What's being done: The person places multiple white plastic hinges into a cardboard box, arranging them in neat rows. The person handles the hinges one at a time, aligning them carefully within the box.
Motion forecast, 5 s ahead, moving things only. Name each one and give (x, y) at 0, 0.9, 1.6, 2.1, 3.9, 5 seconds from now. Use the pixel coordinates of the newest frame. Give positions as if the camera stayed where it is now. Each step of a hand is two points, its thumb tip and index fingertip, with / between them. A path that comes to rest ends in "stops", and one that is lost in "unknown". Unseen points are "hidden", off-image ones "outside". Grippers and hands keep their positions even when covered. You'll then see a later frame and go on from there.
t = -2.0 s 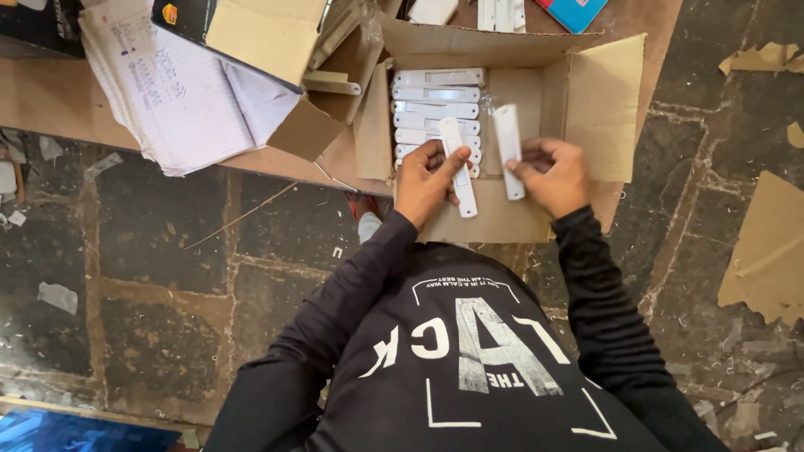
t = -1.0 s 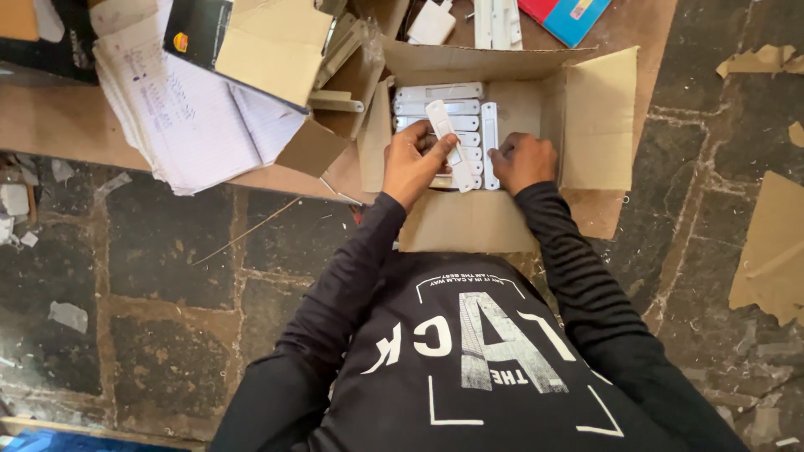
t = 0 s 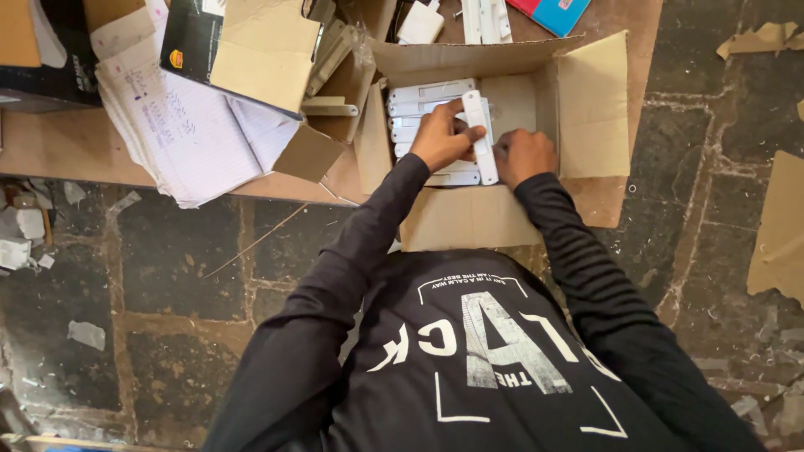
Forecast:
white plastic hinge: (480, 137) (494, 137) (498, 147) (497, 145) (518, 133) (518, 133)
left hand: (480, 130)/(479, 110) (495, 129)/(492, 107) (477, 167)/(480, 128) (478, 164)/(482, 125) (510, 159)/(511, 116) (511, 167)/(514, 121)
right hand: (492, 151)/(499, 145) (492, 151)/(507, 130) (505, 147)/(517, 133) (501, 148)/(510, 138) unknown

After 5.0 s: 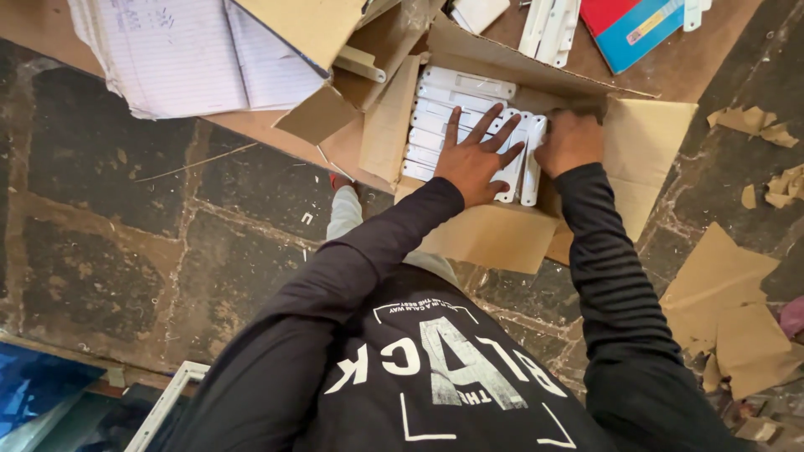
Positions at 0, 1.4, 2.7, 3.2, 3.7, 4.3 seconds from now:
right hand: (545, 140)/(546, 118) (535, 165)/(552, 141) (531, 165)/(542, 160) (531, 161)/(541, 158) (531, 161)/(547, 154) outside

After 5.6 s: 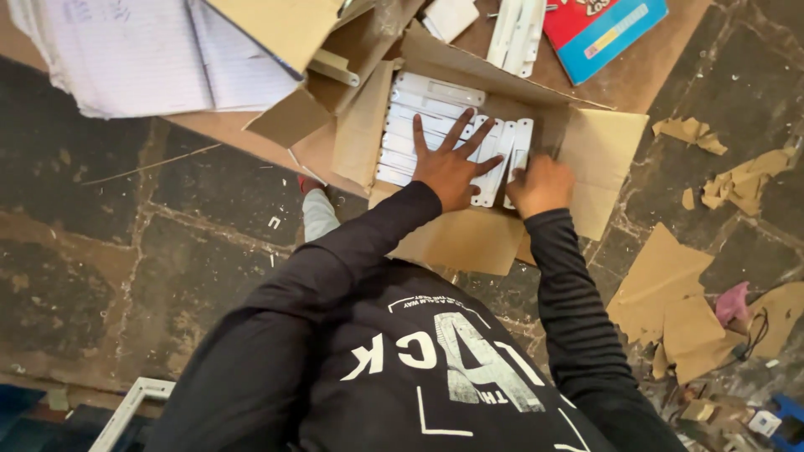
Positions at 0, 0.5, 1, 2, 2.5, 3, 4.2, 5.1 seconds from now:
left hand: (473, 194)/(499, 162) (474, 194)/(498, 162) (477, 196)/(505, 160) (475, 197)/(505, 161) (475, 196)/(502, 163) (481, 191)/(491, 174) (485, 188)/(508, 150) (490, 183)/(518, 143)
right hand: (516, 174)/(530, 167) (509, 178)/(528, 159) (513, 186)/(525, 152) (510, 173)/(520, 165) (510, 167)/(516, 161) (499, 180)/(502, 172) (492, 195)/(499, 181) outside

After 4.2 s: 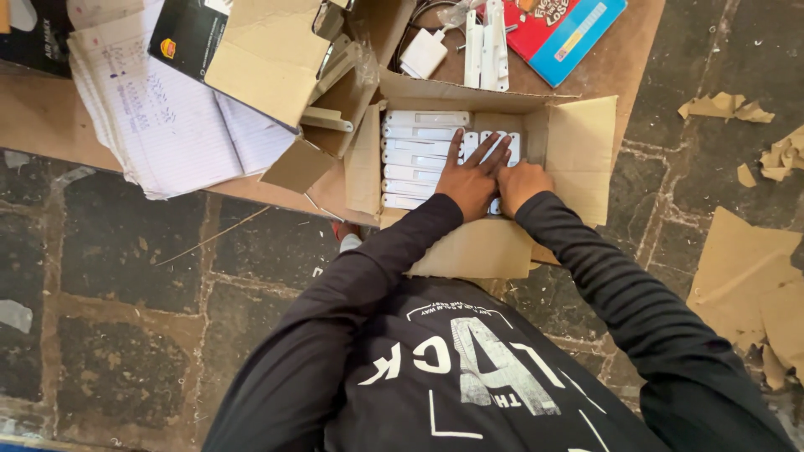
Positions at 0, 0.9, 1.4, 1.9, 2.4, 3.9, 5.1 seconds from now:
white plastic hinge: (499, 46) (499, 46) (503, 27) (569, 2) (551, 165) (520, 173) (531, 164)
left hand: (495, 191)/(508, 151) (497, 186)/(514, 142) (497, 175)/(515, 139) (498, 184)/(517, 149) (498, 197)/(520, 173) (507, 196)/(506, 185) (502, 199)/(513, 160)
right hand: (506, 197)/(511, 182) outside (490, 25)/outside outside (552, 158)/(577, 139) (523, 167)/(532, 133) (519, 182)/(520, 158)

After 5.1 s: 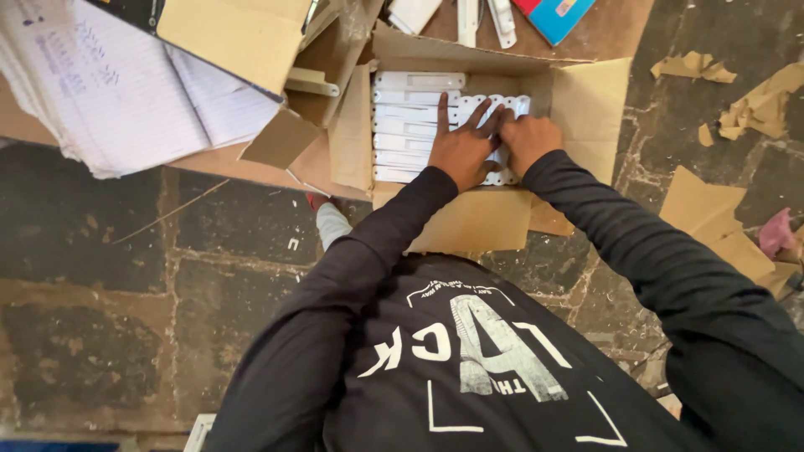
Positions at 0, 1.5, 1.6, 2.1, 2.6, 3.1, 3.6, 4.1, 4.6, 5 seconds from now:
white plastic hinge: (502, 19) outside outside (500, 142) (476, 94) (479, 79) (485, 72) (484, 71) (476, 70) (472, 78)
left hand: (493, 168)/(505, 126) (294, 175)/(276, 150) (302, 169)/(286, 142) (404, 162)/(395, 130) (450, 117)/(445, 100) (449, 84)/(446, 88) (446, 70)/(444, 66) (446, 73)/(438, 67) (446, 65)/(438, 60) (404, 91)/(401, 64)
right hand: (509, 149)/(511, 124) outside outside (501, 153)/(501, 121) (471, 108)/(479, 85) (467, 97)/(469, 84) (472, 121)/(466, 118) (484, 113)/(528, 57) (462, 116)/(505, 61) (468, 126)/(499, 71)

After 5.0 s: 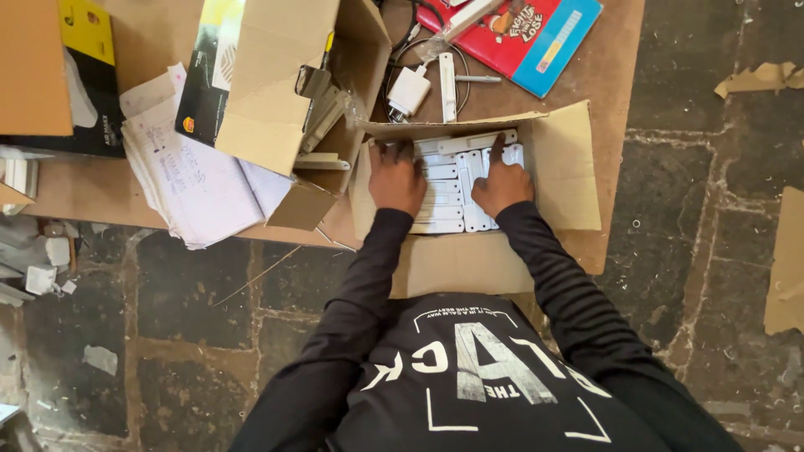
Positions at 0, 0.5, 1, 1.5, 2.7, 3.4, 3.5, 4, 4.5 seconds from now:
white plastic hinge: (479, 141) (484, 137) (485, 134) (481, 134) (463, 128) (468, 192) (454, 207) (428, 225) (426, 224)
left hand: (416, 163)/(410, 143) (415, 176)/(414, 149) (415, 178)/(413, 147) (390, 182)/(389, 161) (350, 225)/(346, 210) (336, 236)/(332, 223) (339, 236)/(335, 223) (391, 255)/(387, 234) (424, 252)/(423, 234)
right hand: (481, 181)/(502, 131) (469, 183)/(466, 130) (477, 185)/(490, 125) (529, 139)/(517, 130) (467, 134)/(449, 132) (509, 182)/(513, 177) (490, 202)/(493, 195) (464, 221)/(467, 214) (462, 223)/(463, 212)

